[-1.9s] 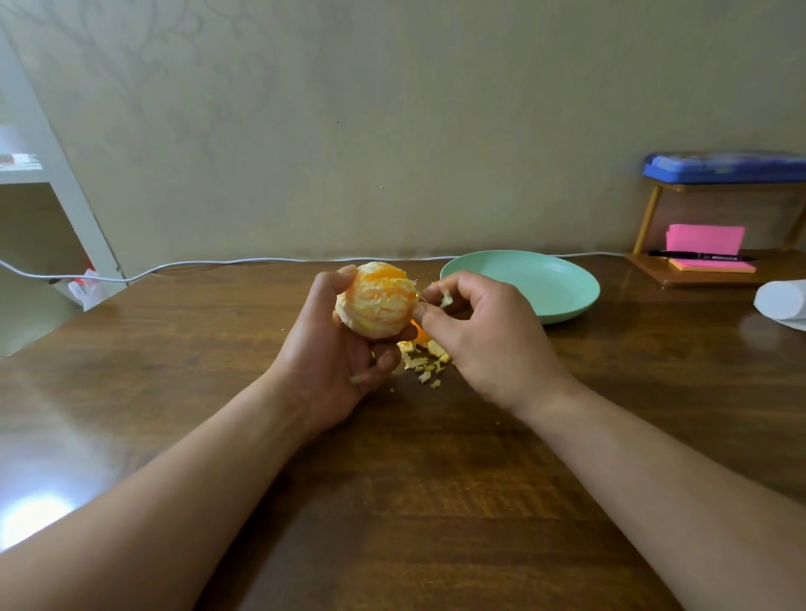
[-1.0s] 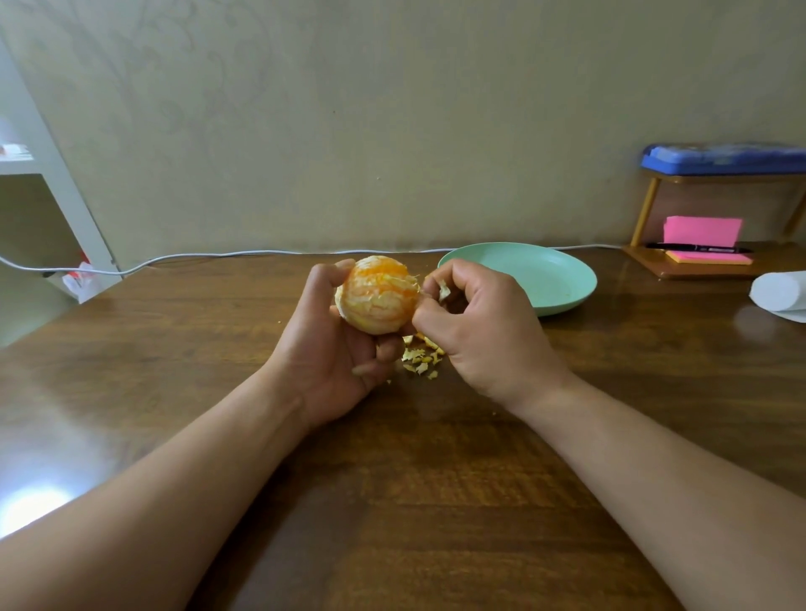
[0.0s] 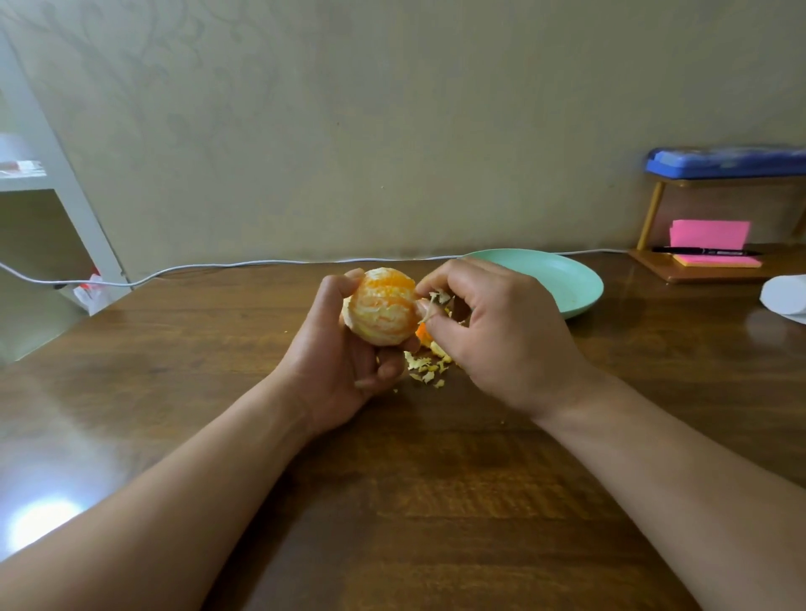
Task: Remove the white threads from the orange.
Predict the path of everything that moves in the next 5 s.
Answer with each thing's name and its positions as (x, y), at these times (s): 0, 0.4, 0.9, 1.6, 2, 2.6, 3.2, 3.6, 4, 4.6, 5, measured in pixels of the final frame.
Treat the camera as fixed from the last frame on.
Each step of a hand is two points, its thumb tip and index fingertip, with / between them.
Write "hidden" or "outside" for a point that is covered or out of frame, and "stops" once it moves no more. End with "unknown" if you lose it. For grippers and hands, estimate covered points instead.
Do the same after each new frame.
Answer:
bunch of white pith threads: (440, 300) (437, 310) (452, 304) (446, 293) (452, 295) (447, 302) (455, 308) (445, 292) (457, 293) stops
left hand: (366, 278)/(413, 317) (372, 280)/(413, 325) (372, 280)/(417, 326) (367, 278)/(411, 314) (355, 273)/(405, 316) (366, 282)/(408, 318) (358, 279)/(407, 310) (367, 288)/(400, 297) (380, 306)/(399, 295) (380, 308)/(396, 289) (390, 319)/(399, 287)
right hand: (425, 304)/(425, 296) (434, 312)/(437, 312) (442, 309)/(446, 309) (427, 303)/(427, 290) (439, 297)/(438, 305) (431, 307)/(427, 305) (437, 320)/(441, 324) (433, 305)/(430, 290) (418, 306)/(429, 297) (430, 315)/(428, 302) (430, 310)/(430, 312)

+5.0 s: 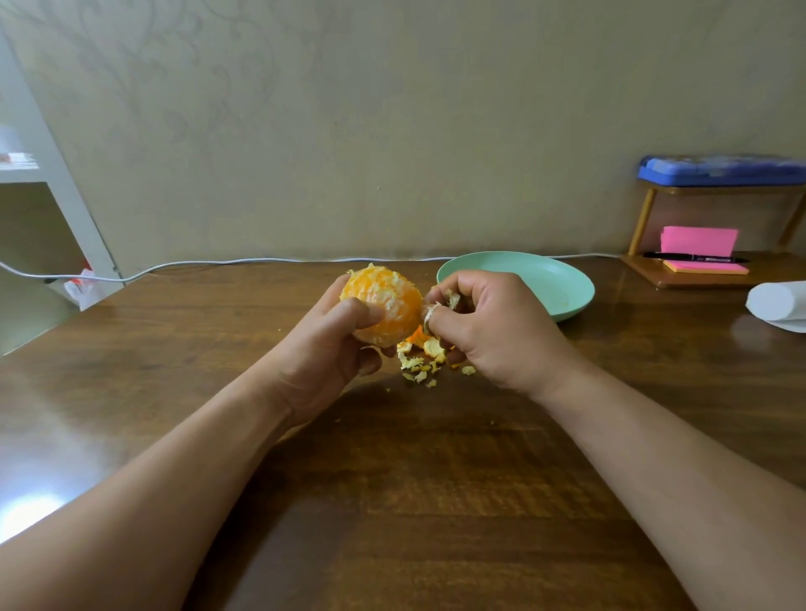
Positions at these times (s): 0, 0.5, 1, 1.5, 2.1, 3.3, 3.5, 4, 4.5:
peeled orange: (382, 305) (383, 302) (355, 290) (360, 298) (378, 297) stops
bunch of white pith threads: (452, 300) (450, 301) (418, 353) hidden hidden hidden hidden hidden hidden
left hand: (383, 319)/(393, 287) (377, 305)/(399, 303) (347, 279)/(384, 288) (347, 281)/(390, 300) (361, 273)/(399, 298) (383, 276)/(412, 293) (397, 272)/(403, 294) (383, 271)/(410, 293) (380, 271)/(409, 295)
right hand: (423, 311)/(423, 312) (424, 320)/(432, 324) (401, 346)/(417, 361) (412, 350)/(411, 341) (400, 318)/(412, 324) (408, 312)/(415, 324) (412, 310)/(416, 325) (422, 311)/(422, 329) (411, 309)/(418, 329)

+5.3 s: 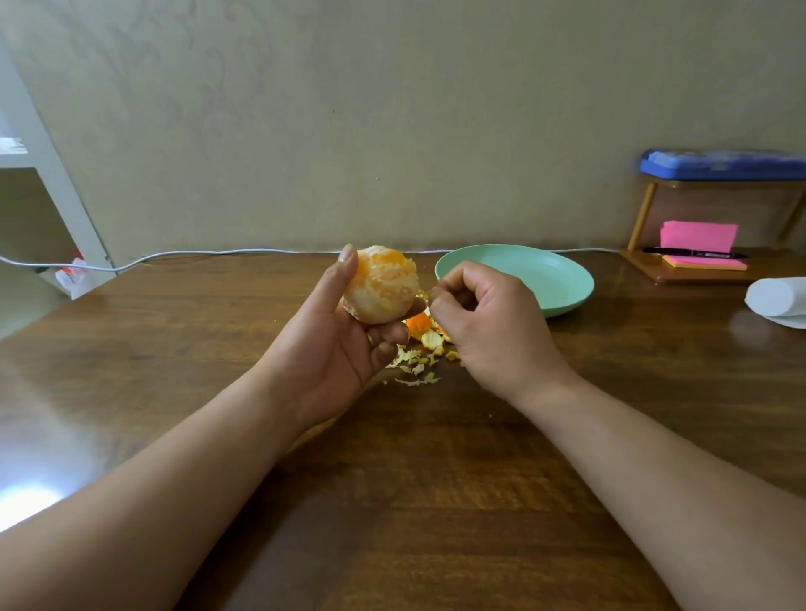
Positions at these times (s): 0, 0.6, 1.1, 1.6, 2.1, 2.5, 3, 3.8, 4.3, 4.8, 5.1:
left hand: (357, 251)/(411, 286) (347, 253)/(404, 294) (376, 263)/(412, 292) (385, 267)/(398, 284) (378, 262)/(390, 285) (394, 266)/(379, 282) (365, 261)/(404, 285) (394, 271)/(384, 279) (377, 264)/(395, 281) (349, 259)/(405, 286) (358, 264)/(411, 284)
right hand: (435, 295)/(437, 312) (417, 326)/(427, 328) (408, 299)/(423, 310) (420, 303)/(439, 321) (412, 305)/(424, 304) (417, 304)/(429, 312) (441, 289)/(446, 302) (410, 302)/(427, 314) (427, 303)/(443, 314) (405, 294)/(416, 287) (402, 297)/(417, 279)

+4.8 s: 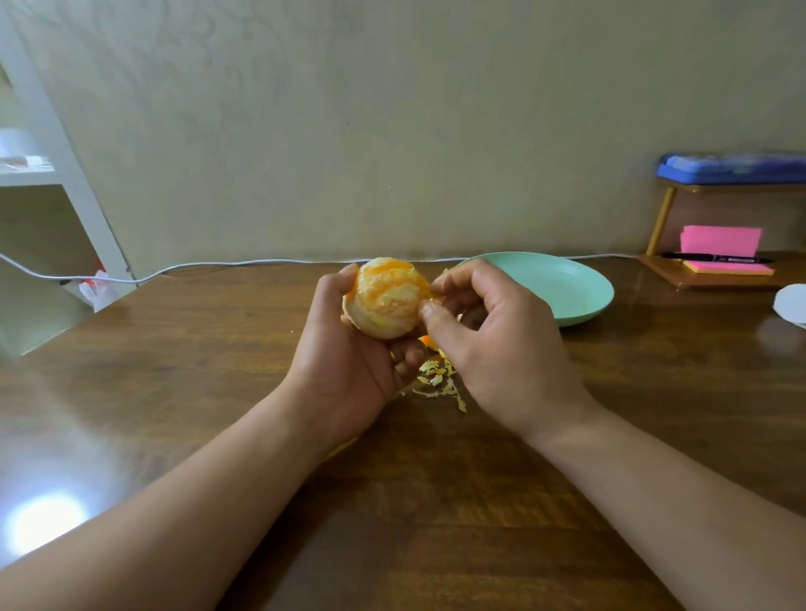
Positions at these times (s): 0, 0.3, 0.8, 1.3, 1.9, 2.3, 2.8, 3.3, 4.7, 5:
left hand: (368, 270)/(424, 297) (376, 276)/(429, 294) (379, 275)/(436, 292) (381, 276)/(436, 292) (386, 280)/(426, 295) (382, 279)/(428, 291) (377, 278)/(429, 292) (375, 273)/(429, 290) (379, 278)/(418, 293) (386, 279)/(410, 294)
right hand: (424, 306)/(435, 298) (421, 308)/(436, 290) (426, 306)/(433, 300) (426, 308)/(435, 301) (431, 308)/(435, 308) (431, 310)/(439, 312) (417, 308)/(427, 290) (431, 304)/(435, 304) (430, 313)/(438, 316) (431, 312)/(437, 317)

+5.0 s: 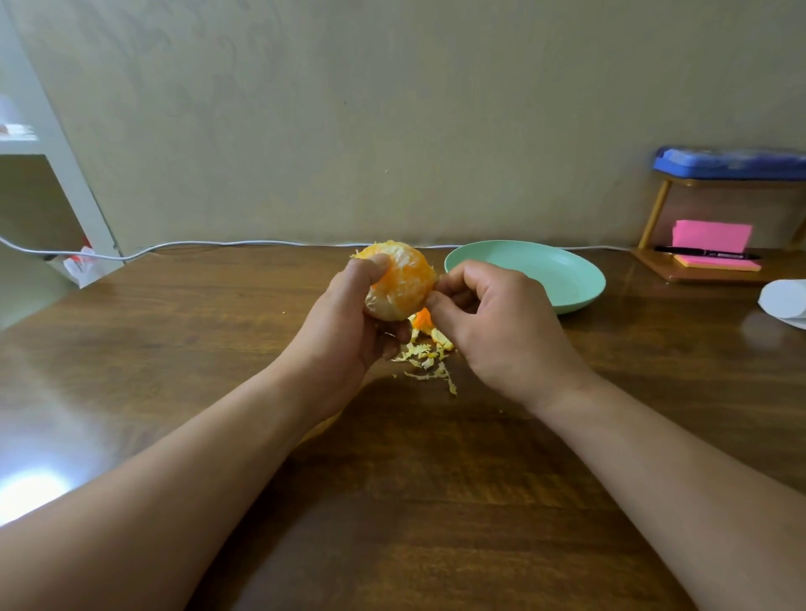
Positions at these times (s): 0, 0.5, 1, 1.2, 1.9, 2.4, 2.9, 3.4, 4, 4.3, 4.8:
peeled orange: (395, 281) (396, 280) (394, 284) (394, 287) (386, 287) (393, 287) (389, 285) (399, 280) (379, 281) (380, 281) (397, 278)
left hand: (381, 260)/(404, 278) (378, 262)/(416, 281) (380, 265)/(420, 285) (379, 266)/(426, 294) (370, 262)/(423, 291) (375, 264)/(427, 295) (375, 264)/(423, 290) (392, 263)/(393, 273) (359, 261)/(412, 289) (362, 261)/(408, 289) (406, 266)/(413, 276)
right hand: (425, 295)/(431, 300) (432, 296)/(435, 303) (428, 298)/(433, 306) (435, 303)/(443, 312) (424, 293)/(429, 289) (449, 292)/(457, 299) (424, 287)/(432, 293) (428, 295)/(436, 304) (463, 294)/(434, 294) (442, 305)/(437, 311) (426, 285)/(431, 306)

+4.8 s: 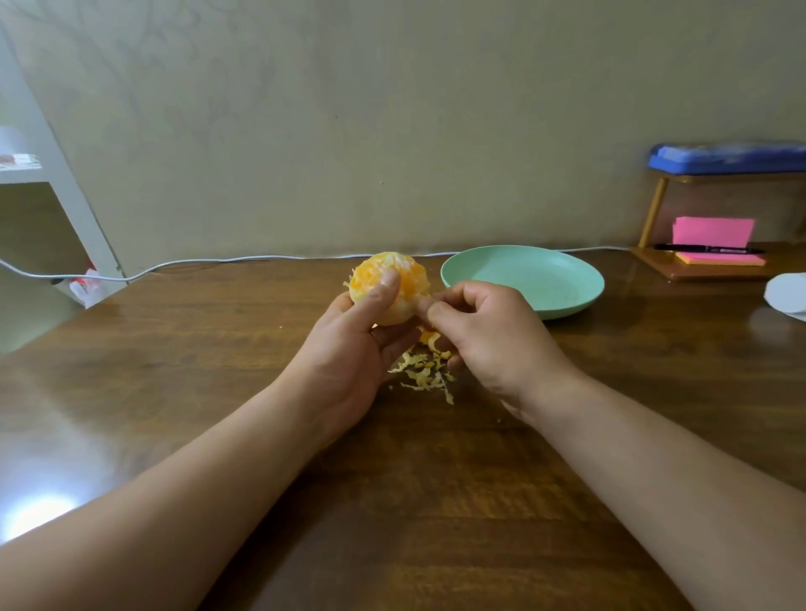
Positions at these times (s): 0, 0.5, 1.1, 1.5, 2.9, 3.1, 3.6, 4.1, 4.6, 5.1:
peeled orange: (389, 289) (400, 282) (401, 299) (400, 296) (394, 297) (393, 295) (356, 276) (382, 286) (393, 298) (402, 298)
left hand: (397, 276)/(406, 286) (432, 294)/(399, 277) (415, 296)/(409, 288) (395, 291)/(416, 295) (386, 284)/(414, 295) (384, 283)/(416, 294) (340, 256)/(387, 278) (376, 281)/(403, 289) (404, 303)/(402, 284) (399, 292)/(421, 294)
right hand: (417, 295)/(424, 315) (432, 297)/(427, 314) (440, 301)/(436, 312) (439, 293)/(432, 305) (433, 295)/(438, 314) (436, 295)/(443, 316) (442, 301)/(445, 315) (417, 322)/(433, 326) (429, 300)/(437, 310) (444, 296)/(447, 306)

